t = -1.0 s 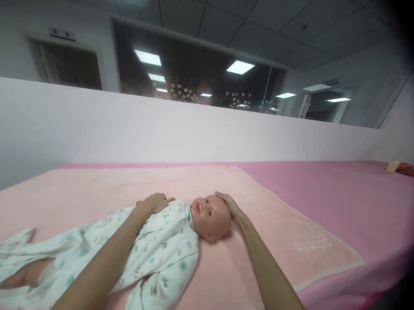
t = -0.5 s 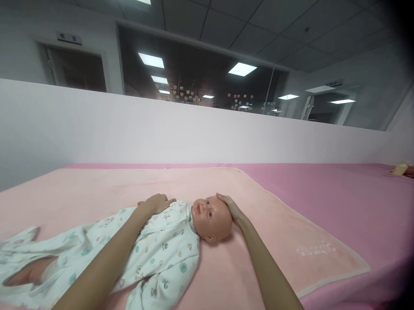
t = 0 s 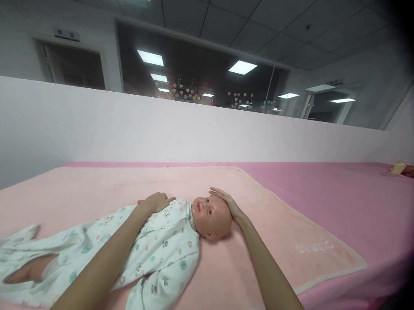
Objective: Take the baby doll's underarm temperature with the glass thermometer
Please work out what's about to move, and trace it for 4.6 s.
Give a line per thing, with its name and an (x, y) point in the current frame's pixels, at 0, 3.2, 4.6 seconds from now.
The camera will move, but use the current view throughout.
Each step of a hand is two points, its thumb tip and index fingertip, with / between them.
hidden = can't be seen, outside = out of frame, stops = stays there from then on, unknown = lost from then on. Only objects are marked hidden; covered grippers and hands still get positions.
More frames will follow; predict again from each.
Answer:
left hand: (175, 197)/(166, 206) (170, 202)/(167, 204) (175, 188)/(176, 195)
right hand: (216, 192)/(211, 188) (180, 159)/(166, 170) (166, 212)/(164, 212)

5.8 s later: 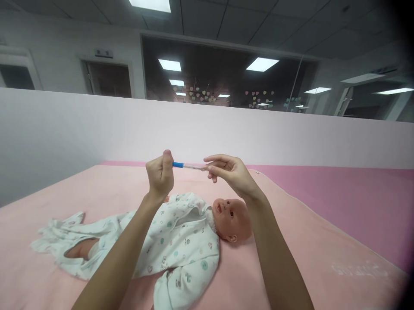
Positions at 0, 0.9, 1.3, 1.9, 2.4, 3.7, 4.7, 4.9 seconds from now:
glass thermometer with blue end: (189, 166) (190, 162) (191, 162) (221, 158) (269, 244) (265, 250) stops
white patterned baby onesie: (163, 236) (163, 236) (163, 236) (163, 236) (159, 238) (154, 239) (158, 238) (157, 238)
left hand: (167, 152)/(167, 174) (168, 151)/(170, 172) (170, 151)/(169, 173) (185, 158)/(183, 177) (204, 212)/(205, 213) (199, 202)/(204, 205) (196, 209)/(200, 210) (195, 210)/(199, 211)
right hand: (211, 167)/(205, 162) (209, 164)/(211, 164) (210, 163)/(211, 161) (243, 155)/(244, 154) (280, 252)/(282, 252) (202, 223)/(196, 225) (202, 215)/(195, 216) (201, 215)/(195, 217)

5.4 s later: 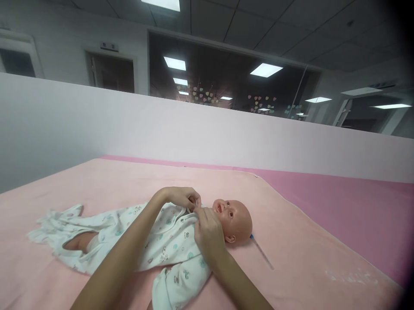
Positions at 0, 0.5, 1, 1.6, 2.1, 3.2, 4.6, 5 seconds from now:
left hand: (195, 211)/(198, 212) (194, 212)/(200, 213) (197, 211)/(202, 212) (200, 210)/(201, 213) (197, 212)/(200, 214) (194, 207)/(194, 210) (184, 206)/(188, 205) (184, 209)/(187, 202)
right hand: (202, 219)/(193, 212) (203, 214)/(195, 214) (202, 214)/(194, 214) (202, 215)/(194, 213) (201, 216)/(196, 209) (205, 216)/(196, 213) (200, 219)/(198, 205) (183, 222)/(182, 223)

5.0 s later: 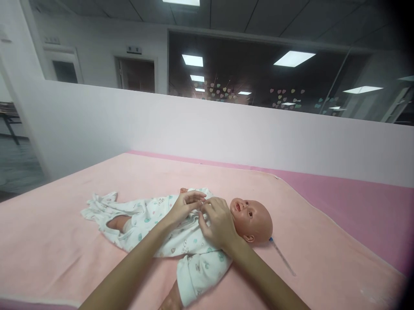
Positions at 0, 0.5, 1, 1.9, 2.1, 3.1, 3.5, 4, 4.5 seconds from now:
left hand: (204, 203)/(207, 197) (204, 207)/(207, 199) (184, 218)/(196, 205) (203, 209)/(204, 215) (205, 209)/(206, 213) (203, 217)/(204, 218) (204, 215)/(204, 217) (202, 211)/(205, 209) (190, 216)/(193, 213)

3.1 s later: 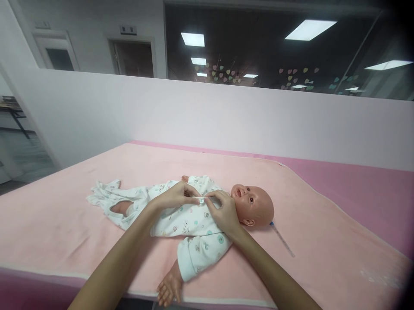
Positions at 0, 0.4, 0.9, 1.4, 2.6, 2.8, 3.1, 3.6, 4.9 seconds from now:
left hand: (201, 202)/(202, 203) (202, 200)/(203, 202) (200, 197)/(203, 194) (187, 201)/(192, 199) (187, 200)/(193, 196) (187, 201)/(193, 195) (188, 198)/(193, 193) (188, 197)/(193, 195) (183, 209)/(191, 199)
right hand: (208, 198)/(205, 200) (209, 198)/(207, 198) (205, 204)/(203, 204) (201, 203)/(199, 199) (194, 210)/(186, 214) (191, 206)/(187, 208) (190, 204)/(188, 204) stops

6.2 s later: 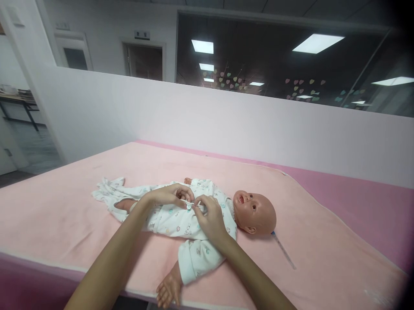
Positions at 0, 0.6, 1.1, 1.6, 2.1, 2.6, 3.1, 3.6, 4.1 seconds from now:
glass thermometer with blue end: (284, 250) (284, 250) (284, 250) (284, 250) (284, 250) (284, 250) (281, 247) (279, 245) (250, 161)
left hand: (188, 209)/(194, 204) (188, 208)/(196, 204) (191, 208)/(198, 202) (191, 202)/(198, 197) (190, 204)/(198, 202) (190, 205)/(197, 197) (187, 183)/(187, 178) (199, 191)/(205, 192) (193, 184)/(199, 180)
right hand: (197, 206)/(194, 207) (197, 205)/(187, 201) (195, 204)/(192, 205) (191, 209)/(190, 206) (192, 212)/(185, 208) (190, 211)/(189, 210) (262, 210)/(260, 207) (285, 249)/(283, 259) (262, 165)/(262, 173)

